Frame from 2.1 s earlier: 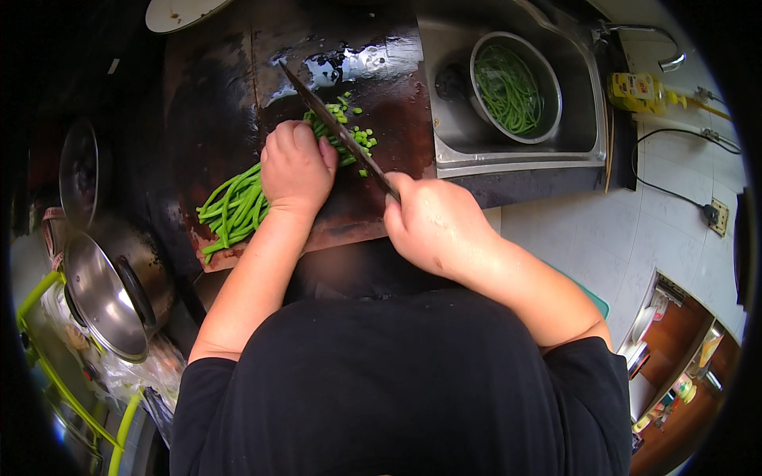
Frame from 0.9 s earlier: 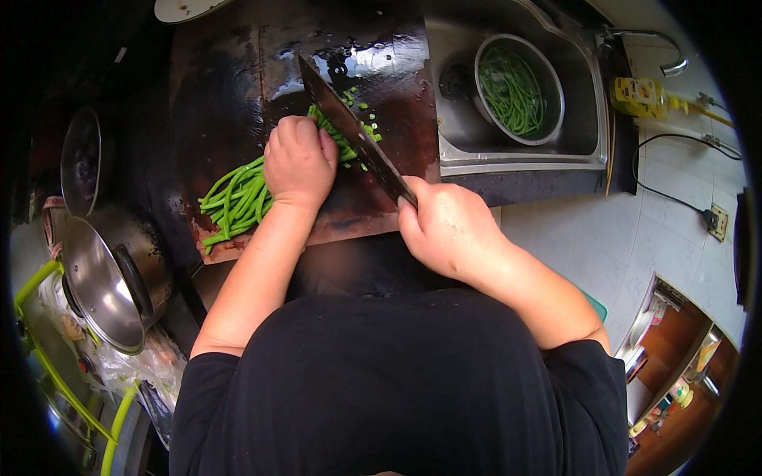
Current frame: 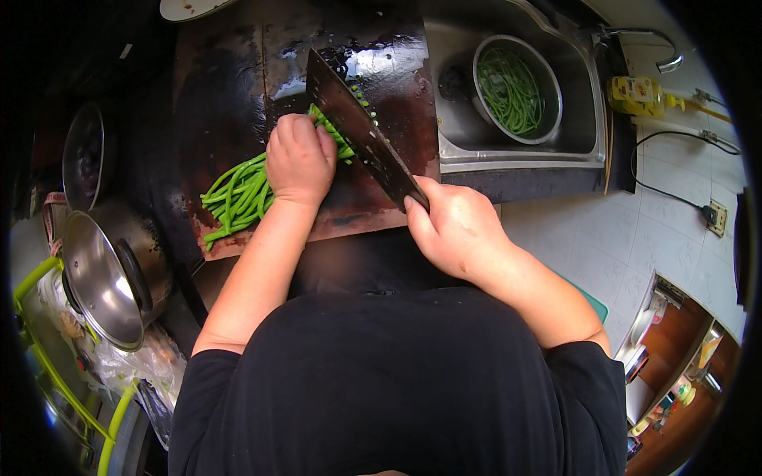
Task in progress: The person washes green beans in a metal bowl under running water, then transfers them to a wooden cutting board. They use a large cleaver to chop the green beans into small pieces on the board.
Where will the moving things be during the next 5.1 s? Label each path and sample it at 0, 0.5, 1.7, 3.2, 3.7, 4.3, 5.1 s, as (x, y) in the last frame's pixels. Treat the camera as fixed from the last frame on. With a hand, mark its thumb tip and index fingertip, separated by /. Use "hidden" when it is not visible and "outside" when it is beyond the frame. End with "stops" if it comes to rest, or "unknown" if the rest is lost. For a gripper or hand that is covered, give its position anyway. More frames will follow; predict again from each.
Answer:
large dark cleaver: (364, 133) (331, 102) (336, 113) (348, 112) (344, 124) (348, 105) (325, 110)
right hand: (412, 206)/(412, 190) (373, 167)/(385, 170) (382, 173)/(390, 176) (396, 187)/(393, 173) (391, 190)/(397, 187) (387, 179)/(394, 172) (363, 168)/(375, 170)

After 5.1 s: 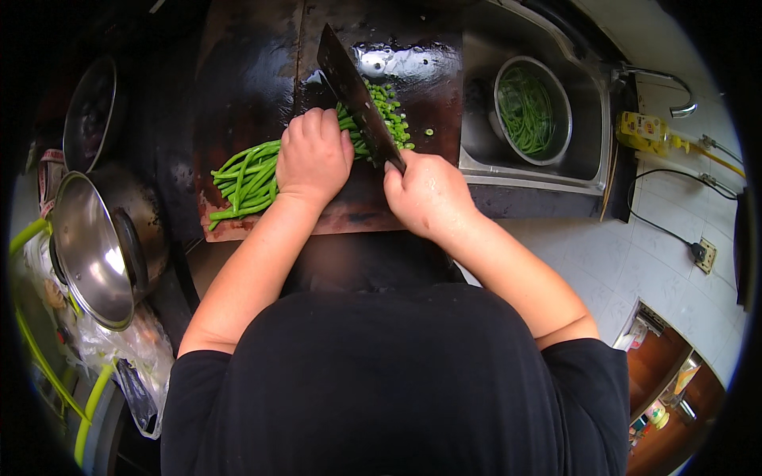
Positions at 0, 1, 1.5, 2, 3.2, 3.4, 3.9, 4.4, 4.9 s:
large dark cleaver: (360, 101) (360, 97) (381, 100) (373, 121) (358, 105) (347, 88) (370, 101) (359, 110) (364, 88)
left hand: (344, 133)/(335, 111) (343, 134)/(333, 114) (339, 130)/(330, 107) (337, 129)/(330, 121) stops
right hand: (390, 166)/(398, 169) (397, 159)/(403, 165) (414, 180)/(416, 172) (413, 192)/(416, 189) (397, 167)/(405, 173) (383, 152)/(392, 159) (408, 181)/(410, 172) (399, 173)/(408, 178) (395, 155)/(400, 153)

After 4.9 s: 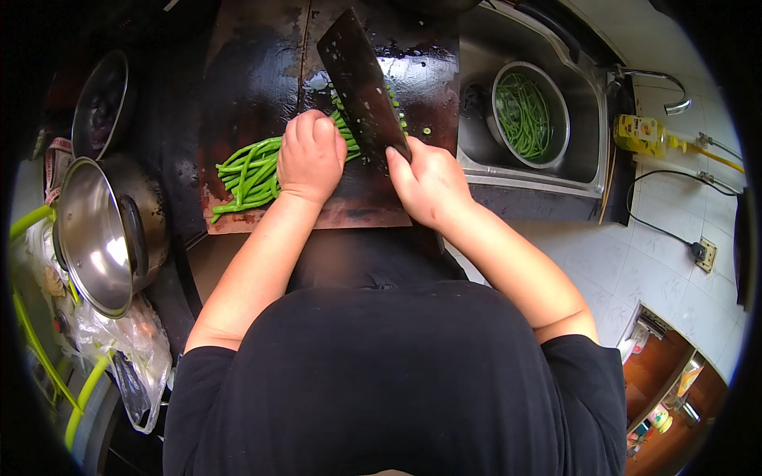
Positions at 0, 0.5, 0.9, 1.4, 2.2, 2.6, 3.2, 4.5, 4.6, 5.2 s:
large dark cleaver: (363, 89) (367, 122) (341, 91) (343, 91) (347, 91) (378, 118) (362, 121) (339, 98) (338, 99) (357, 120)
left hand: (335, 133)/(328, 124) (333, 131)/(327, 123) (337, 135)/(329, 129) (337, 127)/(323, 98) (340, 161)/(322, 107) (341, 159)/(322, 111) (339, 159)/(325, 119) (337, 148)/(325, 121) (337, 149)/(327, 120) (326, 144)/(321, 120)
right hand: (392, 152)/(397, 152) (403, 189)/(408, 185) (373, 152)/(384, 160) (372, 152)/(380, 156) (376, 150)/(381, 152) (414, 197)/(414, 183) (399, 181)/(406, 182) (373, 158)/(385, 165) (371, 157)/(383, 165) (400, 195)/(404, 186)

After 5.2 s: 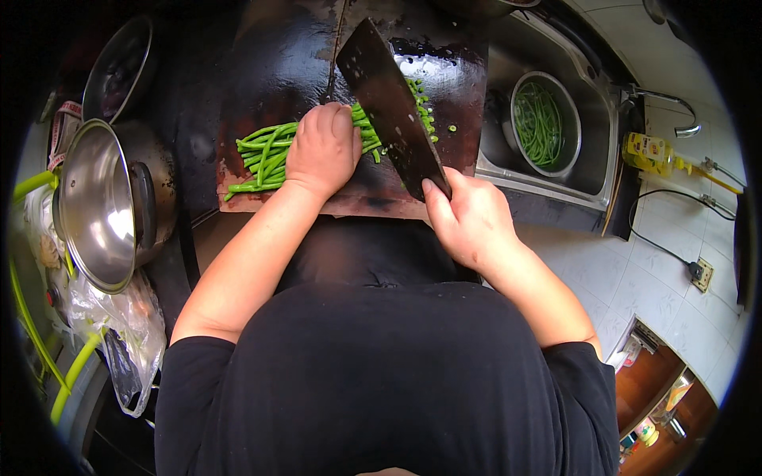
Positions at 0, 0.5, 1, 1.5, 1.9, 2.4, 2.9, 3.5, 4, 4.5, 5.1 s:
large dark cleaver: (392, 108) (366, 93) (390, 96) (370, 98) (374, 87) (382, 115) (364, 90) (378, 113) (352, 95) (354, 90) (372, 112)
left hand: (352, 130)/(350, 106) (353, 137)/(352, 114) (347, 130)/(346, 111) (350, 135)/(349, 116) (350, 133)/(349, 115) (348, 131)/(346, 116) (345, 133)/(346, 116) (345, 128)/(339, 119) (346, 129)/(341, 114) (339, 136)/(329, 105) (335, 135)/(332, 110)
right hand: (428, 186)/(430, 179) (402, 158)/(411, 166) (425, 171)/(428, 167) (404, 161)/(414, 166) (404, 149)/(411, 152) (420, 187)/(427, 185) (394, 147)/(404, 154) (416, 182)/(422, 183) (384, 153)/(392, 162) (383, 152)/(393, 158) (413, 183)/(413, 172)

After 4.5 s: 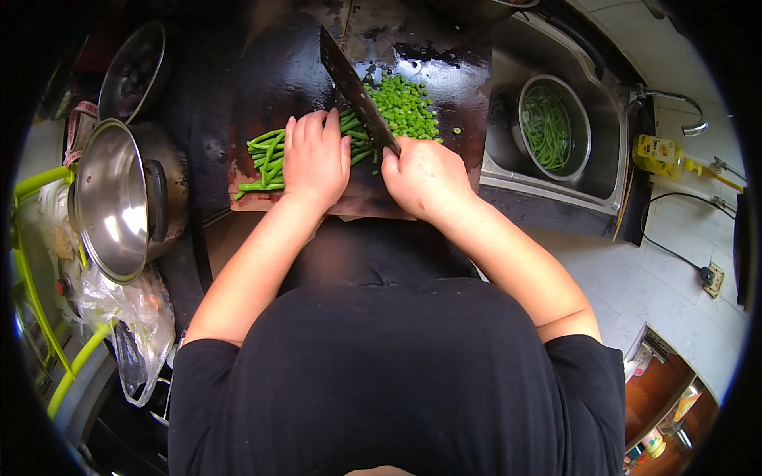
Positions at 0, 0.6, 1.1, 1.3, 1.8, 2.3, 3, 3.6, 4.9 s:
large dark cleaver: (358, 94) (375, 114) (355, 92) (368, 88) (369, 111) (368, 91) (362, 109) (370, 103) (361, 117)
left hand: (346, 138)/(336, 109) (342, 138)/(339, 114) (343, 140)/(341, 116) (342, 139)/(341, 116) (344, 139)/(341, 116) (344, 139)/(340, 117) (342, 141)/(338, 132) (342, 135)/(335, 119) (338, 139)/(333, 131)
right hand: (387, 154)/(398, 159) (415, 182)/(416, 172) (385, 149)/(398, 156) (398, 146)/(407, 150) (406, 172)/(416, 174) (396, 149)/(404, 154) (398, 167)/(410, 175) (408, 173)/(418, 171) (399, 182)/(409, 183)

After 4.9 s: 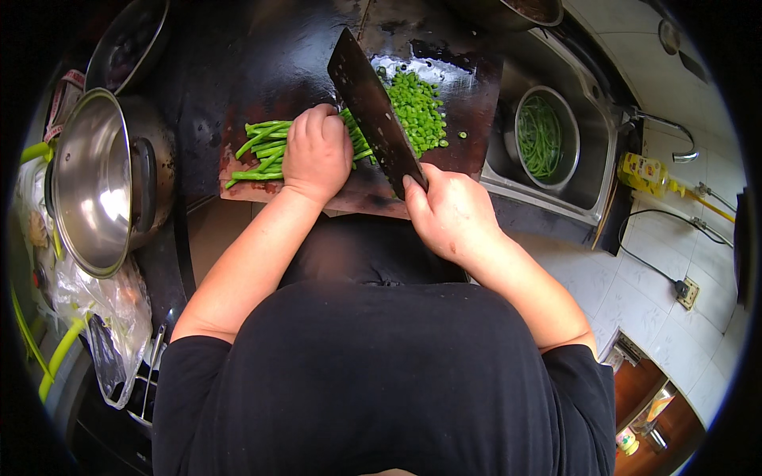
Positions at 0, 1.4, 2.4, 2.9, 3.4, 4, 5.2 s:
large dark cleaver: (375, 112) (453, 92) (387, 115) (373, 114) (394, 104) (364, 96) (385, 98)
left hand: (342, 130)/(338, 122) (343, 167)/(332, 97) (340, 144)/(339, 120) (342, 142)/(344, 123) (342, 141)/(345, 121) (343, 143)/(345, 125) (340, 140)/(342, 126)
right hand: (410, 183)/(416, 184) (474, 144)/(463, 145) (425, 193)/(422, 184) (403, 181)/(411, 187) (415, 183)/(418, 180) (391, 164)/(401, 177) (405, 173)/(410, 177)

